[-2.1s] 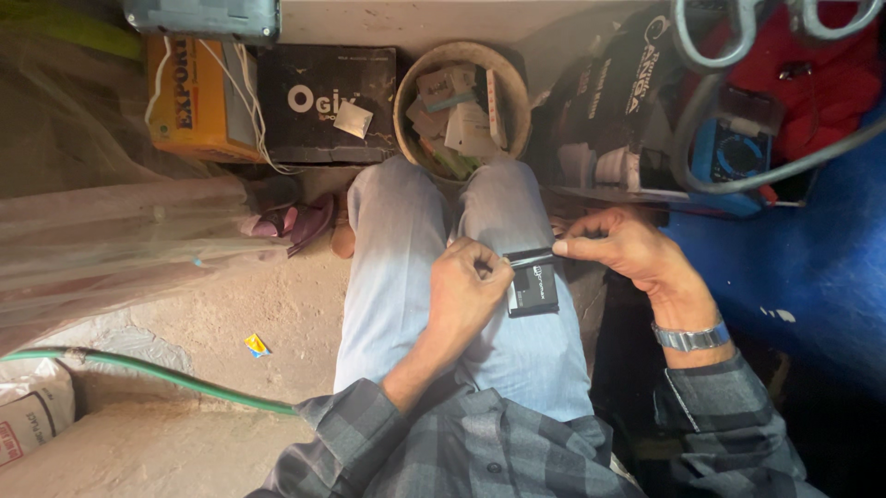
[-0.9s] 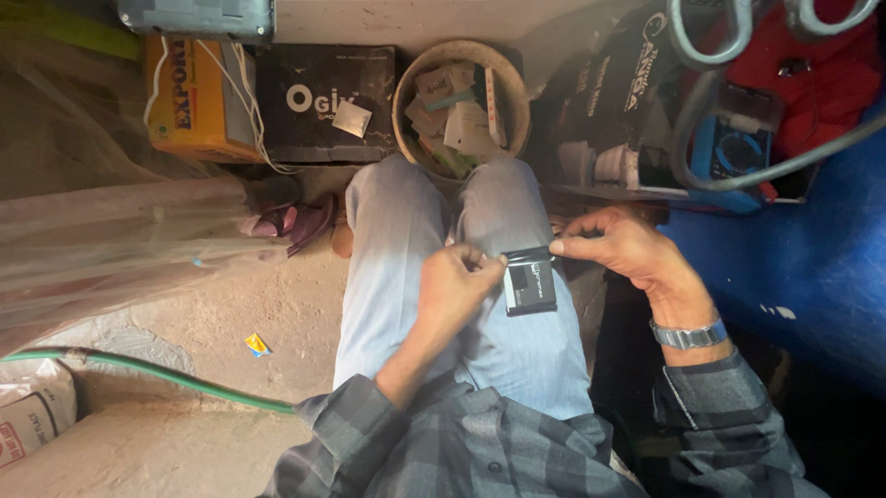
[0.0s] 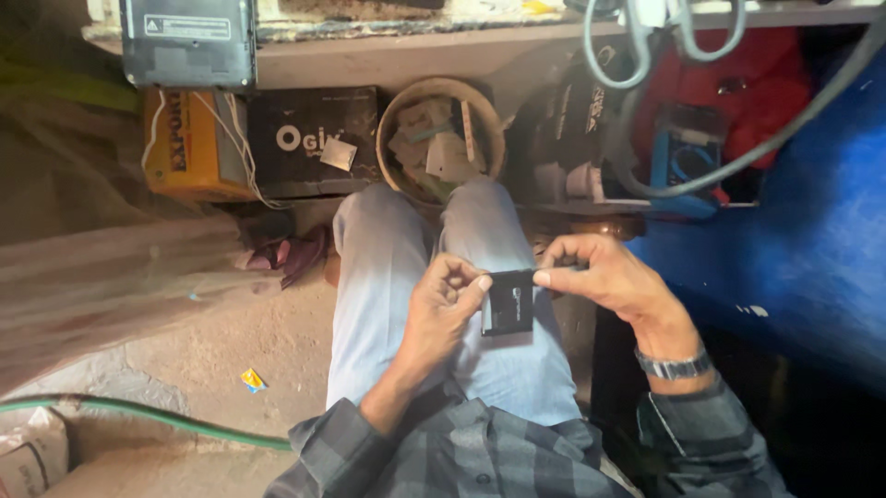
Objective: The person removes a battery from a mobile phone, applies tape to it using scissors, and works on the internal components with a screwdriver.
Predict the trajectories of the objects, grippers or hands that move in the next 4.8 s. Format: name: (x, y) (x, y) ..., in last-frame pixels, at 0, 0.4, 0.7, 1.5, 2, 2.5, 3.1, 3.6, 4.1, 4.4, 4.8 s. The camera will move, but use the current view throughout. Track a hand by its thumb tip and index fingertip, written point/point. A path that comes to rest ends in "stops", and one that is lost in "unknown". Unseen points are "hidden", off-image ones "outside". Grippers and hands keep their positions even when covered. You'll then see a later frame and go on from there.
black phone battery: (509, 303) (493, 311) (485, 323) (479, 318) (461, 319) (450, 307) (438, 321) (433, 331) (434, 332) (435, 338) (440, 347)
roll of black tape: (565, 267) (560, 291) (555, 308) (516, 348) (507, 343) (496, 329) (485, 341) (489, 333) (490, 328) stops
left hand: (485, 281)/(477, 278) (485, 292)/(473, 254) (475, 293)/(473, 261) (471, 348)/(484, 301) (448, 347)/(464, 299) (443, 330)/(458, 304) (427, 329)/(428, 305) (420, 332)/(421, 314) (436, 324)/(433, 311) (428, 332)/(425, 319) (431, 336)/(428, 323)
right hand: (540, 280)/(545, 279) (529, 302)/(524, 288) (524, 322)/(522, 316) (487, 349)/(494, 331) (474, 344)/(482, 327) (460, 326)/(475, 313) (447, 349)/(468, 303) (456, 333)/(460, 300) (457, 327)/(464, 296) (456, 333)/(464, 302) (463, 334)/(465, 305)

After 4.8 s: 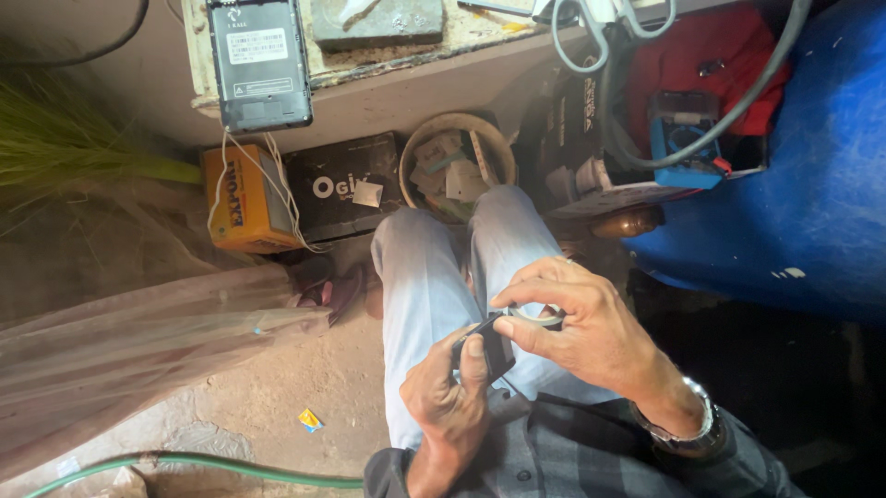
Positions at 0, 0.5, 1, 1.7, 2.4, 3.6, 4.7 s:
black phone battery: (485, 346) (489, 343) (491, 348) (495, 357) (488, 353) (471, 342) (458, 326)
roll of black tape: (533, 318) (537, 318) (537, 317) (548, 329) (551, 315) (545, 354) (524, 343)
left hand: (475, 337)/(470, 327) (489, 331)/(484, 317) (482, 325)/(492, 318) (503, 340)/(501, 334) (496, 335)/(490, 330) (485, 355)/(463, 311) (463, 323)/(423, 292)
right hand: (504, 328)/(501, 302) (506, 316)/(507, 298) (508, 320)/(509, 301) (522, 339)/(517, 324) (517, 328)/(515, 302) (518, 383)/(501, 352) (486, 348)/(493, 326)

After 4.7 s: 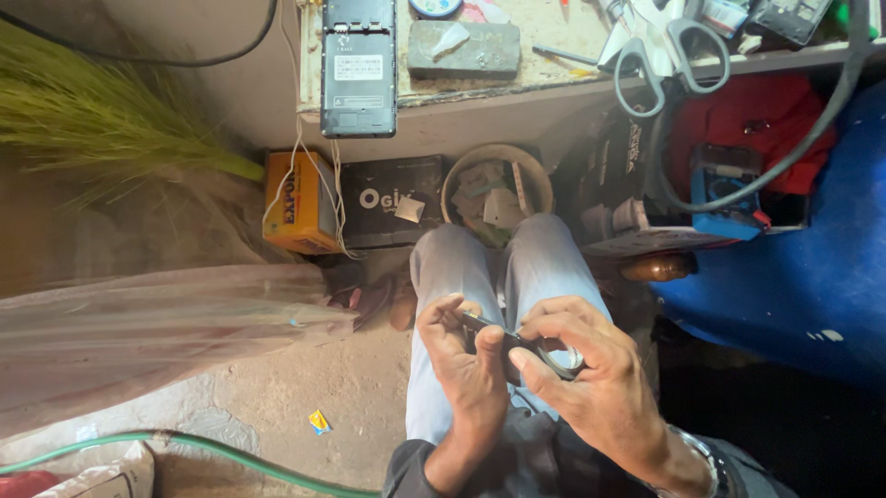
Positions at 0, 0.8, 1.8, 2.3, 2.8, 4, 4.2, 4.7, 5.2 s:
black phone battery: (490, 336) (496, 349) (491, 335) (487, 333) (494, 342) (473, 297) (482, 283) (477, 275) (473, 275)
roll of black tape: (556, 357) (548, 354) (530, 361) (513, 348) (523, 371) (520, 313) (513, 307) (519, 303) (525, 311)
left hand: (497, 332)/(459, 301) (478, 316)/(468, 287) (490, 372)/(481, 280) (470, 345)/(496, 293) (485, 365)/(489, 336) (464, 267)/(466, 269) (475, 256)/(476, 259) (481, 254)/(480, 254) (485, 253)/(470, 261)
right hand: (520, 357)/(528, 337) (515, 372)/(518, 332) (503, 415)/(509, 323) (487, 393)/(516, 350) (491, 414)/(536, 383) (506, 309)/(519, 330) (505, 312)/(516, 326) (508, 309)/(516, 319) (504, 311)/(521, 325)

